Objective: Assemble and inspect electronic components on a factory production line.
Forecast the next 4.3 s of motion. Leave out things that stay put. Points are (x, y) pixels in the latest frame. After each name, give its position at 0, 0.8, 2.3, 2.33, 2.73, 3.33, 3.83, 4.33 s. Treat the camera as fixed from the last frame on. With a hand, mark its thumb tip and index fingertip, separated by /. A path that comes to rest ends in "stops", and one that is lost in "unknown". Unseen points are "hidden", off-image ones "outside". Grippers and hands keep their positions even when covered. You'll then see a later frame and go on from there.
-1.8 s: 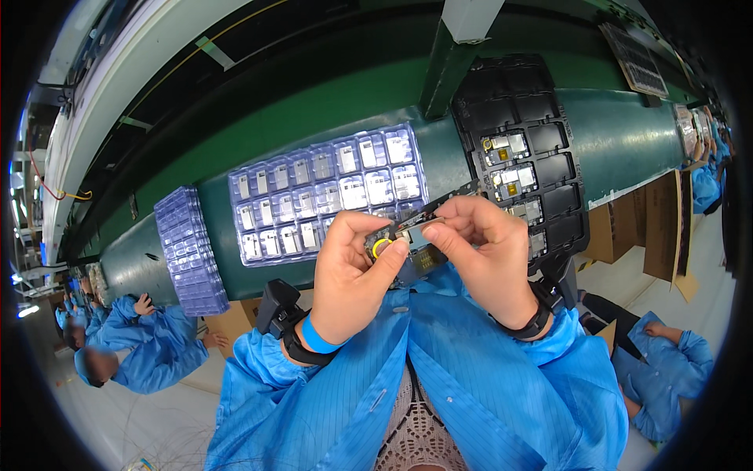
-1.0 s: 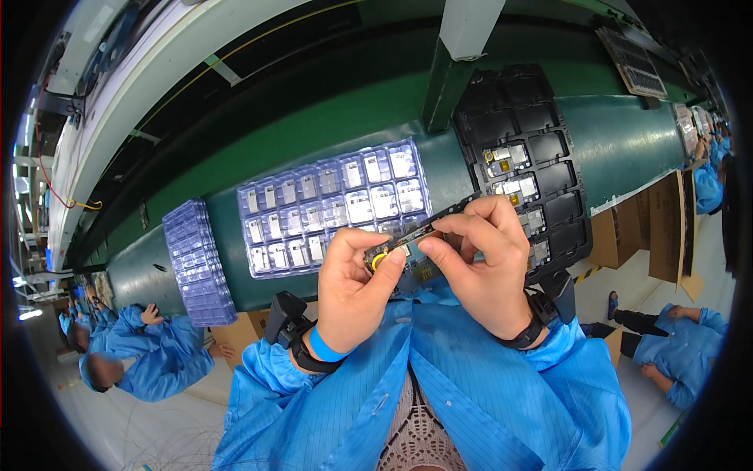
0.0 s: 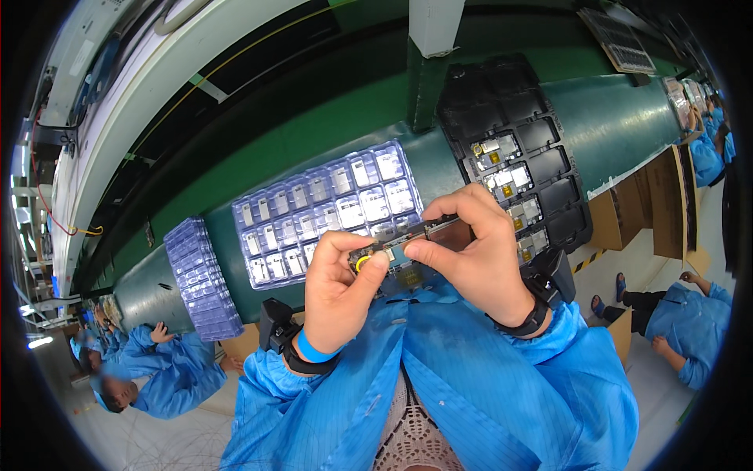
phone circuit board with yellow ring: (402, 252) (404, 254) (485, 118) (486, 119) (481, 122) stops
small metal shield cover: (400, 251) (400, 253) (480, 114) (481, 115) (475, 119) stops
left hand: (381, 261)/(370, 245) (383, 258)/(372, 242) (355, 209)/(345, 190) (347, 211)/(337, 193) (297, 235)/(290, 223) (302, 236)/(298, 227) (294, 255)/(291, 248) (305, 251)/(302, 243)
right hand: (416, 246)/(428, 215) (417, 245)/(428, 216) (506, 116)/(507, 109) (507, 114)/(510, 108) (498, 114)/(499, 107) (490, 123)/(503, 110) (491, 118)/(508, 113) (499, 112)/(502, 112)

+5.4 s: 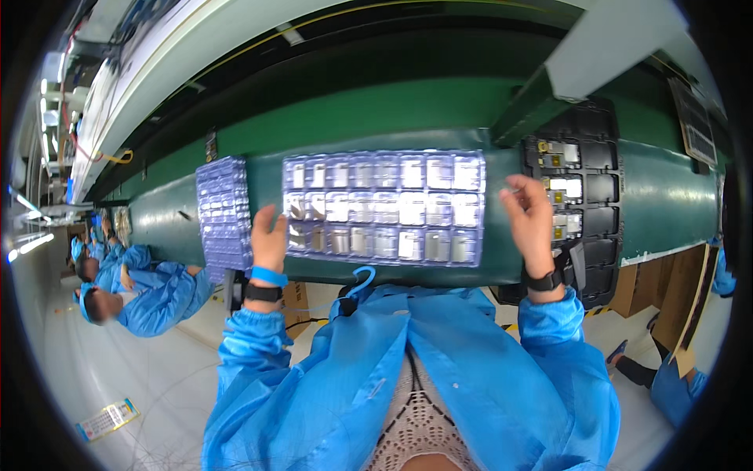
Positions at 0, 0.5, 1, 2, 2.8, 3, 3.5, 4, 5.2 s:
phone circuit board with yellow ring: (212, 146) (212, 146) (227, 137) (290, 180) (423, 254) (431, 260) (433, 255) stops
small metal shield cover: hidden hidden (357, 252) (415, 205) (449, 255) (445, 252) (438, 246) (437, 240) (433, 250)
left hand: (281, 217)/(276, 210) (252, 206)/(250, 197) (232, 140)/(223, 145) (266, 197)/(264, 178) (397, 268)/(395, 216) (409, 271)/(409, 226) (417, 271)/(412, 223) (416, 265)/(413, 220) (416, 255)/(404, 231)
right hand: (504, 195)/(510, 183) (348, 247)/(353, 232) (354, 256)/(359, 251) (415, 217)/(421, 219) (466, 260)/(470, 247) (459, 255)/(464, 242) (453, 248)/(458, 238) (451, 240)/(457, 233) (451, 249)/(473, 225)

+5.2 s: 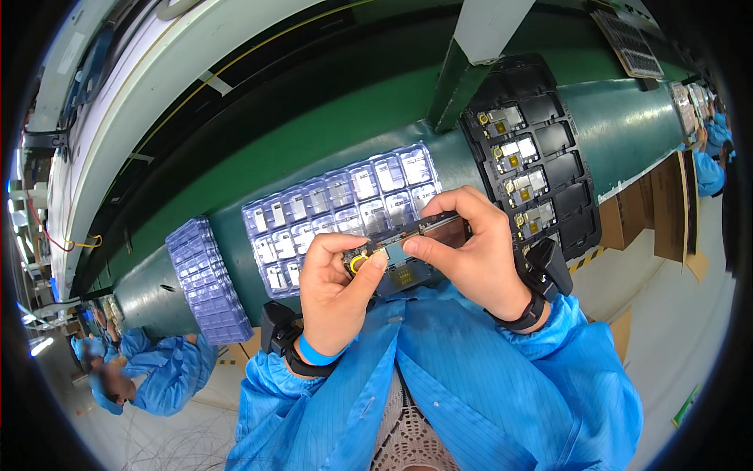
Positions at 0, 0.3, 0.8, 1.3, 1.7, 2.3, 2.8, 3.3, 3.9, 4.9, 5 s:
phone circuit board with yellow ring: (401, 252) (416, 245) (460, 213) (498, 98) (481, 93) (481, 91) (478, 93) (477, 92) (479, 92) (464, 103) (464, 103)
small metal shield cover: (397, 251) (401, 244) (424, 213) (491, 93) (475, 90) (473, 90) (472, 89) (470, 88) (472, 89) hidden hidden
left hand: (382, 261)/(363, 241) (384, 253)/(368, 235) (410, 227)/(395, 208) (327, 236)/(320, 221) (298, 251)/(292, 241) (298, 254)/(294, 248) unknown
right hand: (413, 244)/(428, 214) (416, 238)/(430, 212) (457, 211)/(467, 178) (517, 93)/(520, 88) (495, 85)/(501, 80) (479, 98)/(498, 83) (490, 88)/(499, 86) (495, 86)/(503, 87) (496, 92)/(502, 84) (389, 247)/(387, 240) (380, 255)/(378, 248)

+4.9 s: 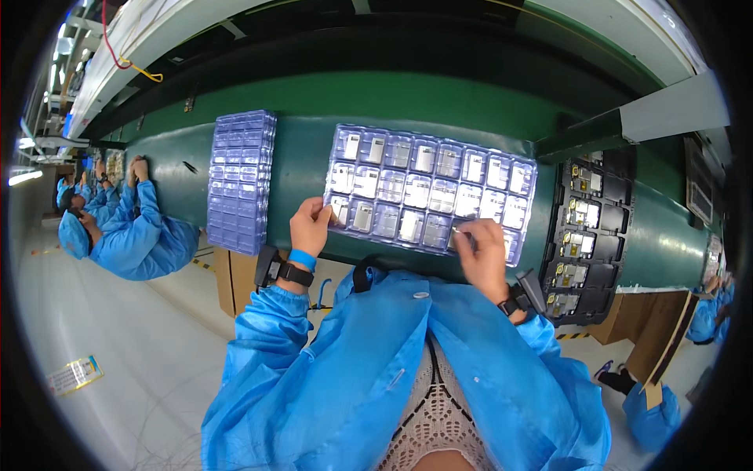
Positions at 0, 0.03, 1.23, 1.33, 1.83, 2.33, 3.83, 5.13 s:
stack of empty clear plastic trays: (240, 181) (240, 181) (238, 174) (238, 174) (249, 180) (254, 183) (270, 178) (277, 172)
left hand: (326, 208)/(324, 203) (327, 209)/(325, 204) (263, 143)/(242, 139) (265, 153)/(244, 147) (230, 203)/(211, 214) (245, 229)/(250, 228) (224, 162)/(217, 158) (292, 174)/(278, 155)
right hand: (466, 237)/(468, 230) (454, 239)/(456, 232) (456, 233)/(462, 236) (458, 229)/(464, 233) (463, 199)/(468, 197) (360, 183)/(361, 180) (365, 216)/(369, 214) (378, 230)/(382, 221)

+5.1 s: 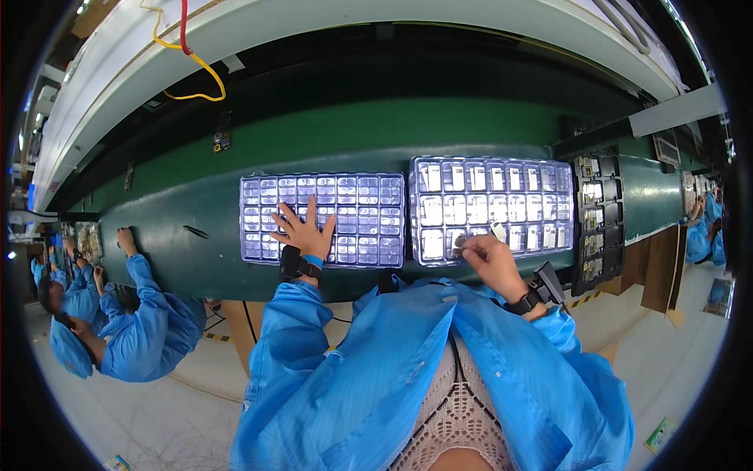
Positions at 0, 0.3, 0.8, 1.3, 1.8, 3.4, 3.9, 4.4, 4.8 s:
phone circuit board with yellow ring: (222, 133) (222, 133) (222, 133) (222, 133) (222, 133) hidden (266, 152) (493, 238) (565, 271)
small metal shield cover: hidden hidden hidden hidden hidden hidden (495, 229) (554, 206) (582, 257)
stack of empty clear plastic trays: (322, 219) (327, 222) (332, 222) (331, 231) (332, 227) (349, 237) stops
clear tray stack of metal shields: (492, 208) (492, 208) (492, 208) (471, 208) (477, 201) (489, 214) (490, 203) stops
left hand: (332, 218)/(309, 200) (351, 220)/(326, 200) (375, 221)/(353, 202) (370, 226)/(349, 212) (381, 221)/(358, 208) (267, 129)/(251, 137) (263, 168)/(263, 163) (481, 269)/(469, 239) (551, 287)/(543, 258)
right hand: (468, 253)/(468, 244) (483, 244)/(485, 238) (523, 231)/(523, 228) (552, 203)/(552, 200) (559, 197)/(553, 202) (549, 261)/(575, 248) (495, 236)/(503, 229) (556, 210)/(554, 201) (591, 256)/(589, 247)

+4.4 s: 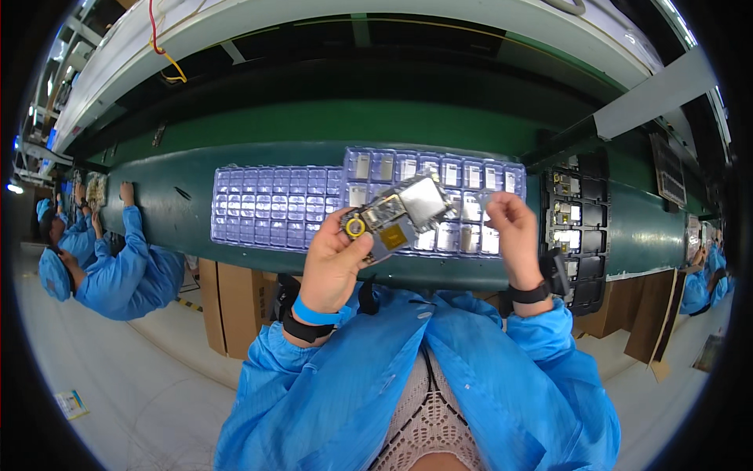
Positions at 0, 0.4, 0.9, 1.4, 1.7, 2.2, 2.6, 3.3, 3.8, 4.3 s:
phone circuit board with yellow ring: (398, 217) (471, 263) (499, 268) (503, 264) (502, 262) (501, 262) (503, 262) (510, 265) (520, 259) (532, 259)
small metal shield cover: (488, 203) (490, 247) (499, 260) (503, 256) (501, 254) (502, 254) (499, 260) (500, 264) (508, 259) (527, 254)
left hand: (367, 238)/(363, 208) (447, 275)/(442, 241) (481, 284)/(477, 249) (487, 281)/(481, 245) (489, 278)/(481, 241) unknown
right hand: (490, 206)/(490, 197) (504, 248)/(502, 236) (514, 255)/(510, 248) (518, 251)/(512, 246) (516, 247)/(510, 243) (516, 246)/(511, 242) (513, 253)/(513, 247) (518, 255)/(537, 234) (521, 259)/(531, 243) (536, 256)/(546, 237)

